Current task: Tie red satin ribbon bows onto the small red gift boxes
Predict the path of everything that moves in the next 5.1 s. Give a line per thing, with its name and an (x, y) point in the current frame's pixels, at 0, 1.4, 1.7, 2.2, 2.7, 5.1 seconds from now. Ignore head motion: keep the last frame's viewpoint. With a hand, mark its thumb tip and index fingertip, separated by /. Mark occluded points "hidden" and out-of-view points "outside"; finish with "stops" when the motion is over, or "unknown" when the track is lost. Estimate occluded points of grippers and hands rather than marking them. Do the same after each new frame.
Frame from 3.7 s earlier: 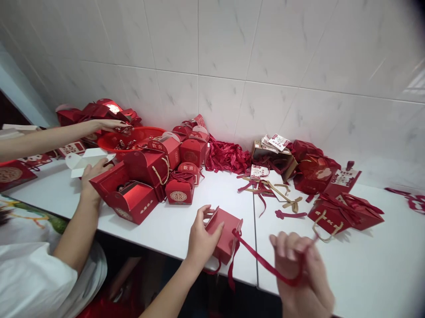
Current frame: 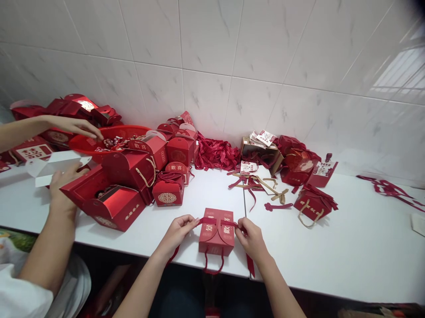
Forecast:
small red gift box with cord handle: (216, 232) (216, 232) (216, 233) (215, 236) (213, 237) (219, 251)
red satin ribbon: (219, 223) (223, 217) (224, 218) (224, 216) (224, 187) (221, 236)
left hand: (201, 219)/(194, 227) (165, 191)/(166, 187) (178, 180)/(174, 176) (208, 174)/(209, 178) (222, 193)/(218, 202) (197, 181)/(200, 187)
right hand: (238, 228)/(239, 232) (270, 209)/(269, 205) (264, 194)/(262, 189) (244, 173)/(239, 175) (221, 190)/(216, 189) (234, 233)/(232, 240)

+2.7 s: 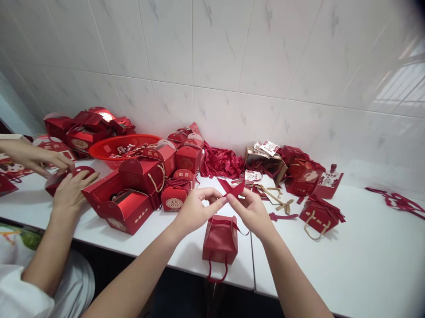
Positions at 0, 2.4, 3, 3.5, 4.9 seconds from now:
small red gift box with cord handle: (220, 239) (226, 253) (228, 253) (228, 246) (329, 241)
red satin ribbon: (231, 193) (227, 240) (231, 241) (228, 237) (342, 231)
left hand: (229, 198)/(225, 207) (206, 186)/(208, 193) (222, 246)/(238, 247) (209, 236)/(212, 237) (185, 218)/(176, 206)
right hand: (228, 195)/(223, 194) (240, 238)/(238, 246) (234, 250)/(234, 250) (248, 245)/(249, 246) (312, 251)/(368, 255)

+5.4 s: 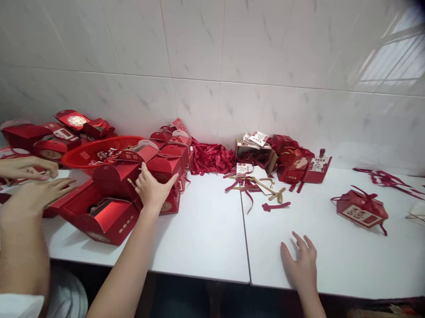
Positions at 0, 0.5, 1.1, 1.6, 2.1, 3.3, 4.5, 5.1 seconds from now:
small shiny red gift box: (165, 168) (206, 221) (206, 221) (206, 221) (207, 219) (213, 238) (209, 241) (209, 249)
red satin ribbon: hidden hidden (228, 189) (261, 141) hidden (246, 252) (254, 249) (219, 264)
left hand: (178, 175)/(143, 162) (200, 237)/(187, 207) (191, 242)/(183, 220) (194, 241)/(182, 217) (204, 216)/(197, 199) (212, 229)/(217, 228) (192, 230)/(190, 227) (192, 232)/(188, 229)
right hand: (283, 242)/(292, 233) (271, 231)/(272, 225) (221, 168)/(223, 166) (274, 142)/(278, 133) unknown

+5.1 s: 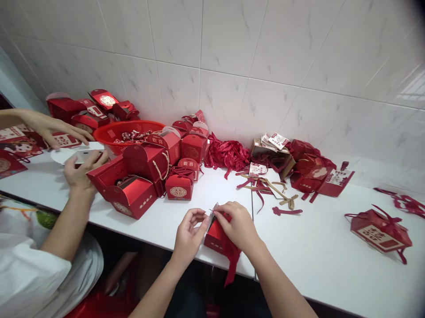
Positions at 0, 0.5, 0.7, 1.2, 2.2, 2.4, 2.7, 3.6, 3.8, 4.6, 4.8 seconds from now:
red satin ribbon: (232, 252) (231, 235) (214, 218) (228, 220) (225, 219) (225, 218) (225, 218) (241, 216) (242, 219) (242, 195) (235, 199)
left hand: (209, 218)/(204, 214) (200, 215)/(196, 221) (171, 220)/(170, 222) (213, 213)/(205, 226) (205, 227)/(207, 234) (197, 212)/(200, 213) (189, 209)/(189, 207) unknown
right hand: (217, 213)/(213, 214) (230, 214)/(226, 212) (253, 223)/(250, 218) (248, 229)/(249, 229) (250, 240)/(244, 251) (266, 225)/(256, 222) (269, 222)/(267, 221) (278, 183)/(277, 179) (267, 183)/(264, 179) (253, 194)/(246, 192) (253, 202)/(240, 205)

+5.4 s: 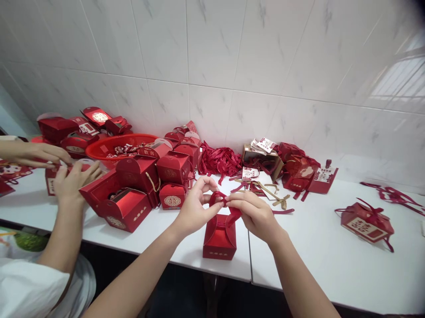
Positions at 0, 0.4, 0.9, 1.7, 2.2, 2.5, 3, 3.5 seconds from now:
small shiny red gift box: (220, 237) (220, 237) (219, 233) (219, 236) (218, 246) (221, 249) (221, 245) (218, 241)
red satin ribbon: (220, 200) (225, 197) (222, 224) (220, 227) (218, 240) (220, 233) (223, 235) (219, 232)
left hand: (226, 204)/(216, 190) (213, 210)/(226, 199) (175, 229)/(175, 228) (202, 218)/(198, 220) (207, 244)/(208, 252) (217, 232)/(224, 235) (214, 239)/(225, 238) (202, 230)/(205, 233)
right hand: (239, 207)/(224, 207) (244, 208)/(235, 203) (279, 231)/(284, 225) (238, 226)/(248, 225) (236, 226)/(236, 234) (219, 236)/(219, 242) (225, 243)/(227, 244) (237, 238)/(236, 240)

